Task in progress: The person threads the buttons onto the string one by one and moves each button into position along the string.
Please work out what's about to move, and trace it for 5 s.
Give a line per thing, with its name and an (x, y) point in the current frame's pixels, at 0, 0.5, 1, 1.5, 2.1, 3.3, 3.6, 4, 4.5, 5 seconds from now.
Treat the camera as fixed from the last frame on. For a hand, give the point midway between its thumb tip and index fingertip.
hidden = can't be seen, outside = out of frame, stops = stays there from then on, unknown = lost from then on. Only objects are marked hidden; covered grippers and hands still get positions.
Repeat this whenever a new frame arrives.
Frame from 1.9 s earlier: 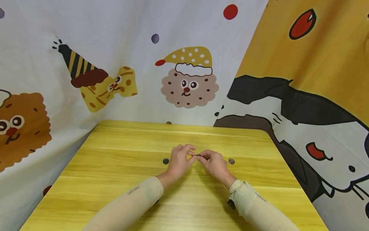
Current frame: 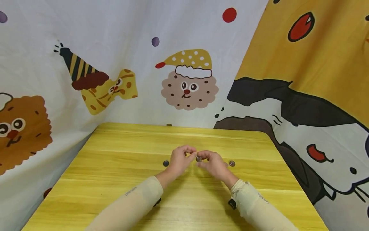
thin pale string: (197, 155) (199, 153) (203, 153) (204, 157) (191, 149) (193, 152) (193, 152) (195, 154) stops
brown marbled button: (199, 158) (211, 162) (222, 162) stops
left hand: (198, 153) (193, 146) (190, 143) (191, 145) (192, 147) (191, 149) (191, 149) (181, 148) (171, 163) (169, 165)
right hand: (197, 160) (211, 163) (219, 165) (229, 145) (191, 150) (195, 154) (195, 154) (196, 155) (199, 157) (198, 158)

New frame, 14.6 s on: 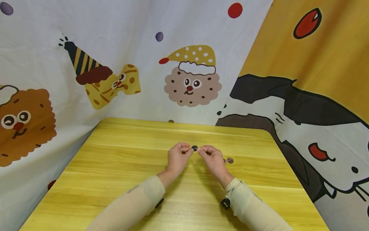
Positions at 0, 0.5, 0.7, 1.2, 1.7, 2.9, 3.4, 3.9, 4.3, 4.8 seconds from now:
dark navy button: (195, 148) (195, 148) (196, 148) (198, 151) (197, 156) (199, 152) (194, 160) (200, 163) (200, 163) (202, 165)
right hand: (199, 151) (199, 152) (199, 152) (199, 151) (198, 154) (197, 153) (204, 157) (197, 166) (200, 164) (200, 169)

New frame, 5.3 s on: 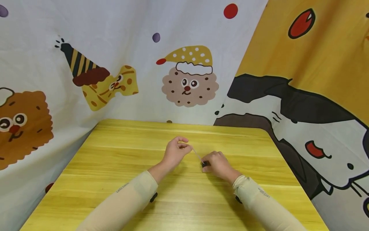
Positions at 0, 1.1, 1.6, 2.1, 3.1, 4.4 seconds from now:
thin pale string: (198, 156) (199, 150) (189, 148) (191, 148) (193, 149) (193, 151)
dark navy button: (205, 164) (215, 159) hidden hidden hidden hidden
left hand: (192, 145) (186, 139) (187, 142) (186, 143) (174, 145) (180, 148)
right hand: (203, 167) (213, 161) (191, 147) (192, 149) (194, 150) (195, 153)

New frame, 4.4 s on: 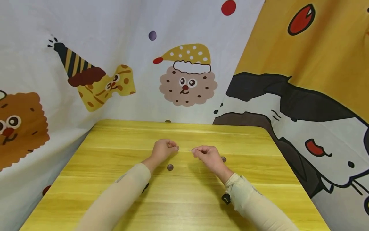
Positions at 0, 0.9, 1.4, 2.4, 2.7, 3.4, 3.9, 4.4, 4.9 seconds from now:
small light brown button: (176, 148) (189, 146) (190, 146) (189, 153) (190, 154) (199, 156) (205, 158) (207, 158) hidden
left hand: (178, 148) (187, 146) (189, 147) (189, 149) (189, 150) (187, 146) (183, 137) (183, 139) (183, 142)
right hand: (193, 153) (193, 148) (192, 150) (191, 153) (191, 153) (188, 153) (205, 161) (202, 158) (187, 148)

